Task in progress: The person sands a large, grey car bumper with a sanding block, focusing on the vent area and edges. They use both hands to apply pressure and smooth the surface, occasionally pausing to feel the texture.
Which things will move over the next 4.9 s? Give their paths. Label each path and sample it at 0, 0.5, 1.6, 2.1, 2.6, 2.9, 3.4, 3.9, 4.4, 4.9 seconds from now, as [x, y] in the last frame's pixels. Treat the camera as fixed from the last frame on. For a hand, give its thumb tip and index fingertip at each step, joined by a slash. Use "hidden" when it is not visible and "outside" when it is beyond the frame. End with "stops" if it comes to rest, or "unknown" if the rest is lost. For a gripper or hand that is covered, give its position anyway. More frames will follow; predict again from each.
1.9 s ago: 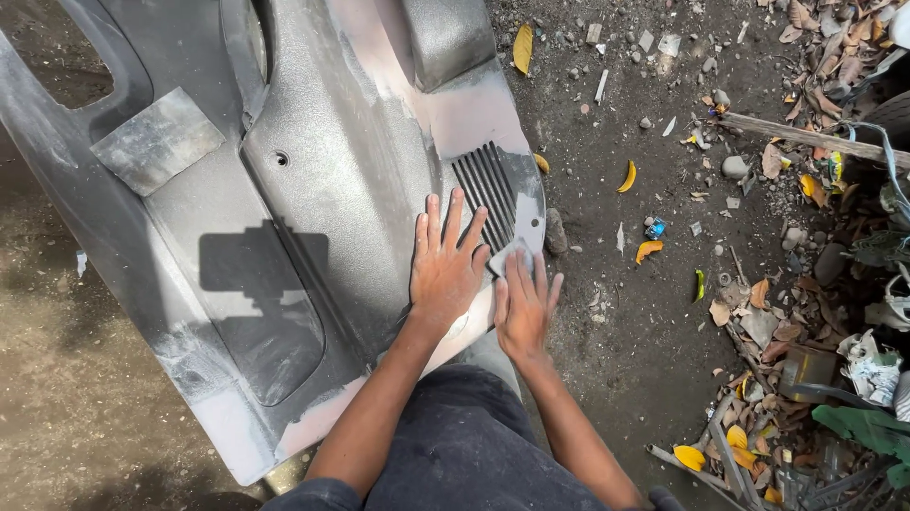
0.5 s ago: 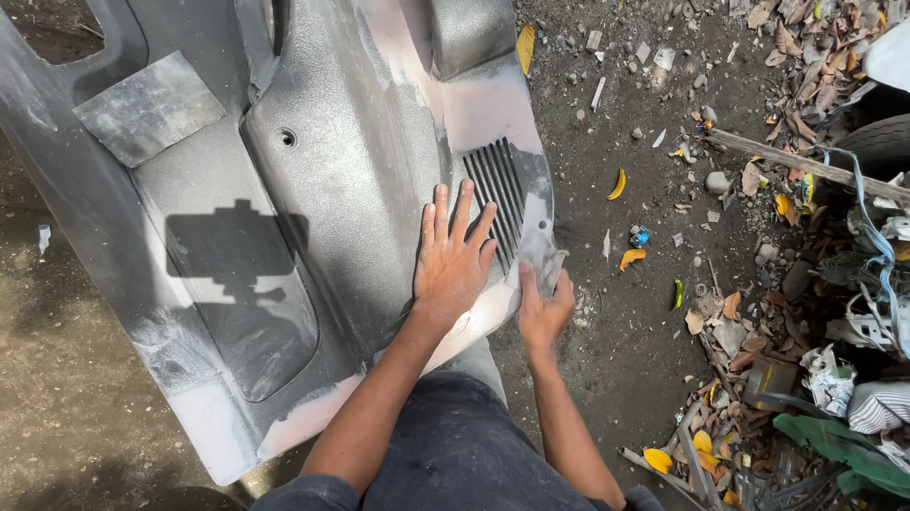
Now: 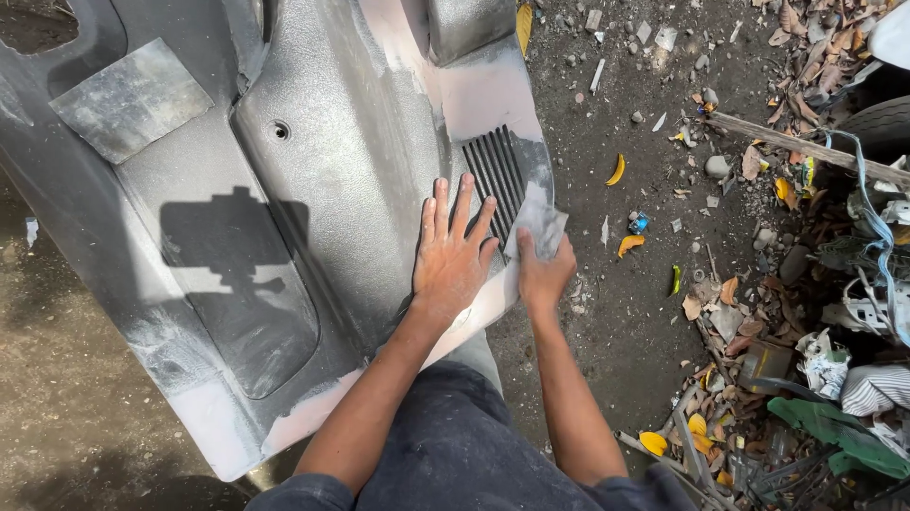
small folded grey sandpaper: [537, 227] [547, 200] [528, 281] [552, 219] [521, 283] [521, 281] [555, 189] [532, 273] [559, 175] [543, 262]
right hand: [523, 232]/[536, 228] [530, 208]/[543, 205] [510, 278]/[529, 257] [538, 224]/[545, 219] [503, 281]/[519, 261] [510, 267]/[532, 249] [534, 205]/[544, 200] [521, 253]/[536, 239] [539, 184]/[548, 182] [533, 240]/[549, 225]

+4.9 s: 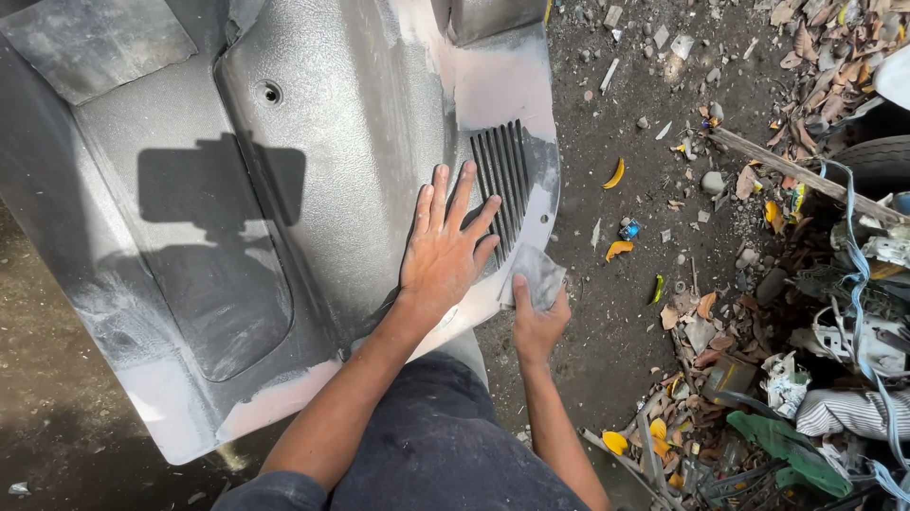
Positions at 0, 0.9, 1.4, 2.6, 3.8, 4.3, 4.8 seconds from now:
small folded grey sandpaper: [535, 275] [557, 201] [544, 246] [563, 229] [545, 208] [513, 308] [515, 245]
left hand: [496, 238]/[497, 196] [497, 236]/[497, 192] [499, 236]/[498, 187] [513, 233]/[509, 177] [557, 245]/[555, 201] [535, 294]/[510, 293] [531, 204]/[510, 230]
right hand: [527, 252]/[544, 237] [541, 208]/[550, 203] [532, 250]/[541, 241] [549, 235]/[557, 225] [538, 180]/[515, 178] [504, 178]/[479, 175] [512, 232]/[468, 260]

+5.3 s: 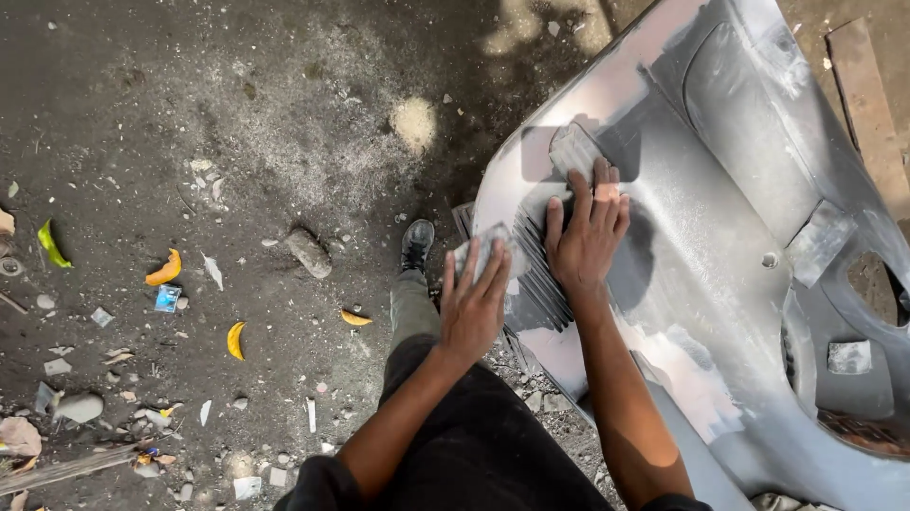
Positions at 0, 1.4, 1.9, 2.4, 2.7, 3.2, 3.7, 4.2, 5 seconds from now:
large grey car body panel: [704, 277] [701, 278] [698, 292] [695, 299] [697, 304] [696, 316] stops
small folded grey sandpaper: [488, 255] [502, 220] [512, 188] [499, 222] [501, 236] [546, 155] [509, 239] [575, 137] [532, 178]
left hand: [500, 268]/[508, 236] [512, 246]/[518, 212] [520, 237]/[531, 203] [516, 249]/[520, 220] [515, 264]/[525, 237] [546, 188]/[553, 147] [530, 248]/[528, 219] [567, 178]/[575, 136] [547, 207]/[544, 173]
right hand: [552, 201]/[572, 174] [569, 200]/[603, 164] [571, 208]/[609, 170] [575, 208]/[613, 173] [577, 206]/[617, 170] [577, 216]/[617, 178] [579, 212]/[616, 172] [585, 214]/[627, 175] [577, 214]/[621, 176]

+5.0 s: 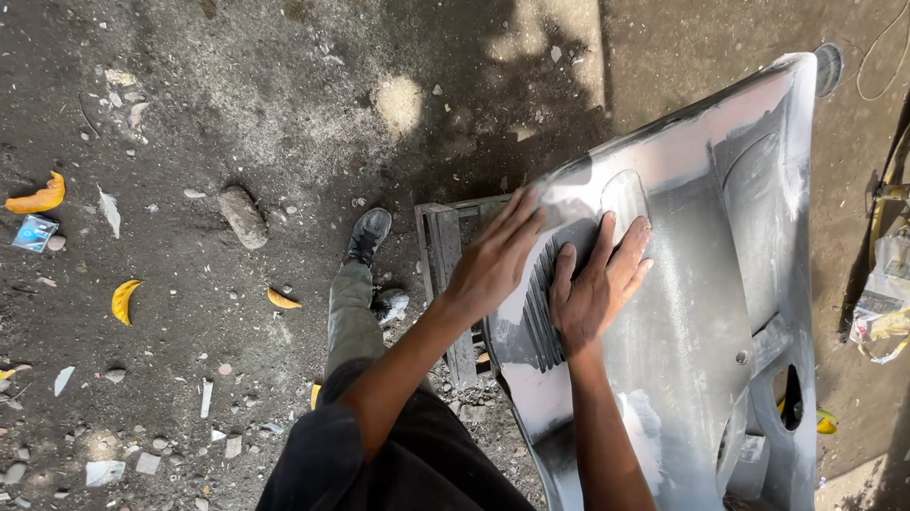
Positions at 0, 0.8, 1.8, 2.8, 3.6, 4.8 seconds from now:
large grey car body panel: [680, 343] [673, 337] [674, 335] [682, 333] [675, 345] [637, 331]
small folded grey sandpaper: [523, 209] [498, 262] [550, 194] [555, 173] [504, 233] [469, 258]
left hand: [532, 239]/[539, 204] [505, 260]/[514, 223] [562, 215]/[557, 158] [572, 177]/[557, 121] [533, 242]/[527, 191] [502, 255]/[482, 205]
right hand: [569, 246]/[611, 214] [565, 245]/[605, 213] [560, 251]/[602, 218] [559, 259]/[597, 221] [550, 266]/[586, 226] [556, 150]/[573, 157]

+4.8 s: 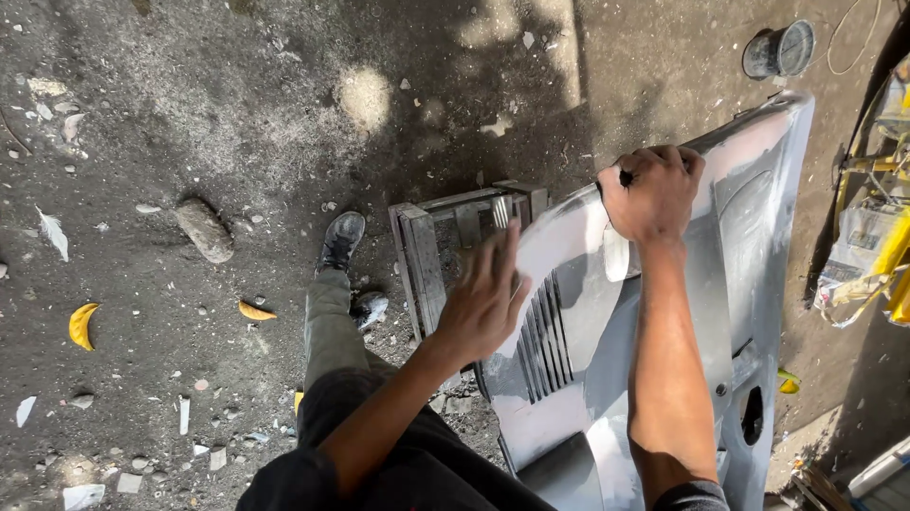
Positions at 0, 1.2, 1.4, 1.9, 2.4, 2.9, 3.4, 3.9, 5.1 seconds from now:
large grey car body panel: [668, 362] [647, 341] [646, 323] [654, 339] [667, 327] [699, 336] [694, 331] [686, 337] [656, 330]
left hand: [535, 276]/[519, 223] [583, 204]/[558, 146] [545, 247]/[520, 188] [572, 203]/[561, 149] [560, 240]/[544, 184] [579, 212]/[552, 175] [565, 246]/[541, 194] [611, 163]/[584, 124] [554, 240]/[535, 185]
right hand: [602, 164]/[619, 169] [601, 168]/[612, 167] [603, 160]/[615, 161] [604, 162]/[614, 161] [607, 157]/[613, 155] [591, 180]/[606, 176] [608, 162]/[617, 162] stops

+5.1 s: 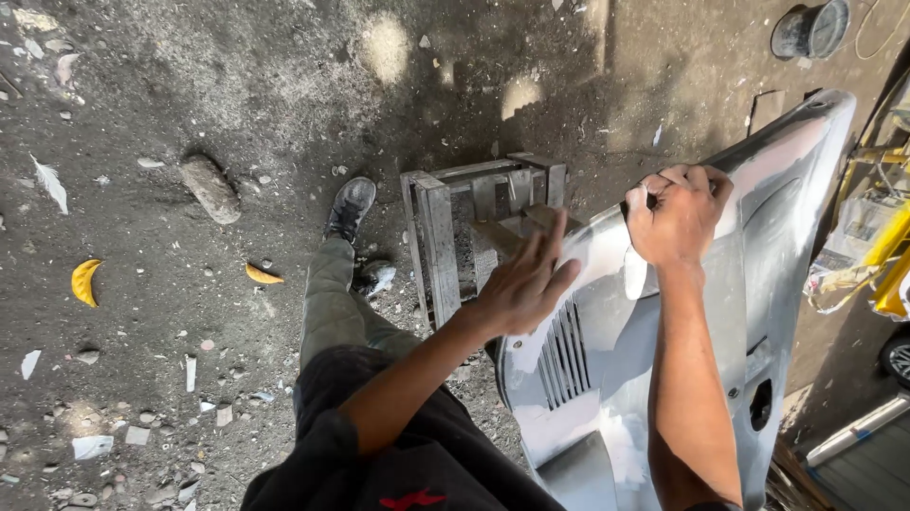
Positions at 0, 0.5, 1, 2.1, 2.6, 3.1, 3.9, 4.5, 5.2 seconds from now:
large grey car body panel: [675, 355] [685, 358] [691, 363] [676, 359] [682, 364] [693, 348] [692, 328] [676, 353] [675, 357]
small folded grey sandpaper: hidden hidden hidden [535, 281] [569, 232] [551, 301] [582, 278] [565, 303] [578, 269]
left hand: [573, 264]/[557, 206] [625, 206]/[602, 157] [583, 233]/[595, 192] [594, 215]/[555, 162] [612, 166]/[593, 167] [582, 229]/[557, 197] [602, 202]/[576, 181] [581, 225]/[566, 205] [594, 195]/[603, 179]
right hand: [634, 187]/[645, 186] [648, 191]/[652, 185] [657, 187]/[664, 185] [644, 194]/[653, 191] [643, 193]/[653, 187] [642, 197]/[652, 195] [644, 195]/[656, 193] [635, 210]/[648, 210] [638, 208]/[646, 203]

